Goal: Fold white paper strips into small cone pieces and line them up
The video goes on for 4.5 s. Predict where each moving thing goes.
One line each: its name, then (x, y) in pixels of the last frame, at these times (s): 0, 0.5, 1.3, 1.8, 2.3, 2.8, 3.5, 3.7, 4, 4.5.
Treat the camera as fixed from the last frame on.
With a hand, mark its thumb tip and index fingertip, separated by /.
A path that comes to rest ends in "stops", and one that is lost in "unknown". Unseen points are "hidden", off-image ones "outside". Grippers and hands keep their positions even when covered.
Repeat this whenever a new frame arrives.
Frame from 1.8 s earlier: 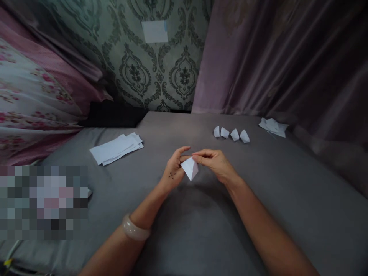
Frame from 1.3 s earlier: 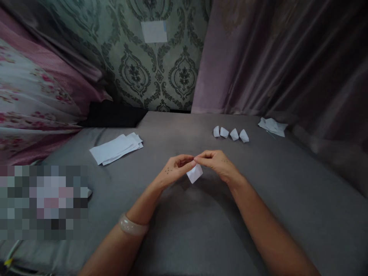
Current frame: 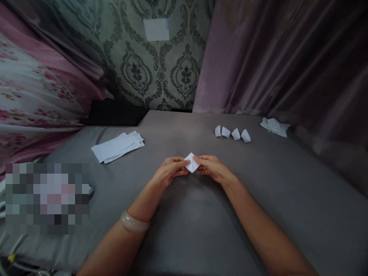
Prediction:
folded white paper piece: (191, 163) (192, 163) (192, 165) (193, 154) (195, 157) (202, 167) (199, 171) stops
left hand: (191, 161)/(190, 163) (191, 160)/(187, 163) (190, 156)/(189, 163) (189, 154)/(188, 155) (192, 158)/(193, 158) (194, 173)/(203, 170) (183, 177)/(196, 174) (184, 175)/(196, 174) (184, 171)/(195, 173) (191, 176)/(198, 177)
right hand: (192, 158)/(192, 162) (189, 166)/(190, 165) (189, 163)/(189, 161) (192, 155)/(192, 153) (195, 156)/(194, 155) (209, 171)/(202, 170) (215, 183)/(201, 175) (214, 178)/(203, 174) (210, 175)/(199, 168) (210, 181)/(199, 172)

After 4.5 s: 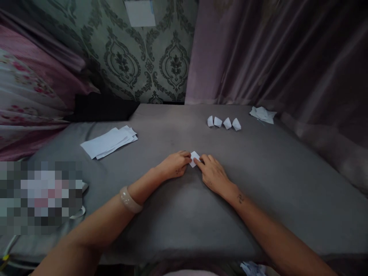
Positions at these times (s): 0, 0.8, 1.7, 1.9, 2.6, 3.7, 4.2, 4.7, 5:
right hand: (204, 167)/(194, 160) (198, 162)/(197, 164) (199, 158)/(197, 161) (199, 158)/(198, 160) (199, 161)/(198, 162) (198, 157)/(200, 162) stops

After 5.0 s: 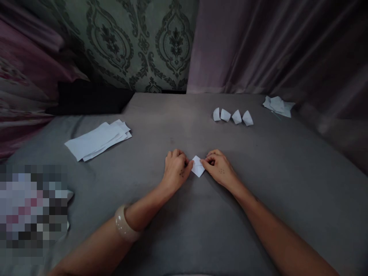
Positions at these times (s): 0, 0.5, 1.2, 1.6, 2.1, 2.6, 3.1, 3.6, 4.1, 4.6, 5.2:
folded white paper piece: (198, 166) (198, 166) (201, 169) (198, 168) (195, 168) (198, 169) (200, 173) (197, 159) (196, 167) stops
left hand: (192, 162)/(188, 165) (192, 161)/(191, 157) (194, 174)/(197, 170) (191, 176)/(193, 173) (182, 175)/(187, 175) (183, 167)/(190, 161) (196, 169)/(196, 162) (192, 157)/(192, 154) (197, 162)/(197, 160) (195, 161)/(196, 153) (194, 160)/(195, 156)
right hand: (202, 160)/(204, 165) (201, 161)/(207, 163) (240, 230)/(244, 237) (204, 176)/(195, 172) (198, 165)/(201, 166) (202, 166)/(197, 162) (201, 167)/(204, 166) (200, 160)/(195, 160) (202, 160)/(199, 160) stops

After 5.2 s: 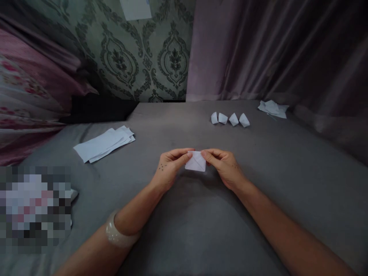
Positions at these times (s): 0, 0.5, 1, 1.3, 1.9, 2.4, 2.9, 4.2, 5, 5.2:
folded white paper piece: (195, 161) (191, 156) (194, 153) (198, 157) (197, 161) stops
left hand: (193, 154)/(194, 151) (193, 153)/(192, 151) (194, 155)/(194, 155) (194, 160)/(196, 158) (195, 167)/(195, 168) (192, 159)/(190, 164) (191, 159)/(189, 163) (192, 159)/(194, 160) (189, 168)/(194, 164) (186, 170)/(189, 166)
right hand: (201, 152)/(199, 155) (198, 158)/(197, 158) (197, 157)/(199, 153) (203, 157)/(198, 158) (203, 167)/(200, 168) (202, 159)/(201, 164) (201, 159)/(203, 165) (204, 161)/(206, 162) (196, 173)/(194, 164) (196, 174)/(192, 162)

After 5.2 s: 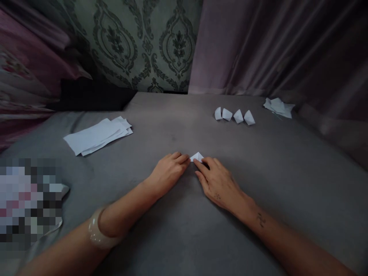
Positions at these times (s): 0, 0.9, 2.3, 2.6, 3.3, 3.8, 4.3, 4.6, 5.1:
folded white paper piece: (197, 157) (200, 158) (209, 150) (209, 153) (218, 160) (214, 162) (212, 157) (213, 155) (209, 164)
left hand: (187, 168)/(191, 164) (195, 155)/(190, 161) (210, 155)/(209, 150) (211, 156)/(210, 152) (215, 160)/(212, 164) (215, 165)/(210, 168) (215, 160)/(210, 157) (214, 157)/(212, 149) (215, 157)/(210, 160)
right hand: (198, 173)/(193, 160) (206, 170)/(204, 170) (220, 162)/(213, 150) (216, 160)/(210, 157) (222, 161)/(215, 162) (222, 164)/(217, 168) (214, 158)/(215, 158) (215, 157)/(214, 152) (211, 157)/(208, 158)

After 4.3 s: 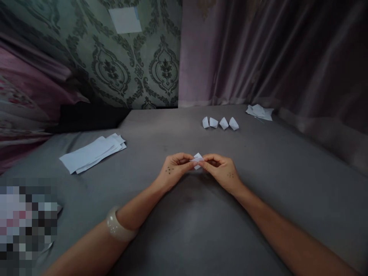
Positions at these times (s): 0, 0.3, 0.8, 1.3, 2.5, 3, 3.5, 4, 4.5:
folded white paper piece: (198, 161) (198, 159) (196, 168) (196, 162) (194, 165) (189, 165) (193, 163) stops
left hand: (200, 163)/(196, 162) (198, 161)/(197, 153) (199, 161)/(197, 164) (198, 159)/(193, 167) (196, 156)/(193, 169) (193, 156)/(185, 167) (194, 162)/(195, 156) (194, 162)/(193, 157) (195, 163)/(194, 160)
right hand: (199, 162)/(201, 162) (199, 161)/(200, 156) (196, 161)/(195, 163) (196, 160)/(194, 160) (189, 166)/(192, 175) (195, 167)/(187, 164) (196, 160)/(192, 159) stops

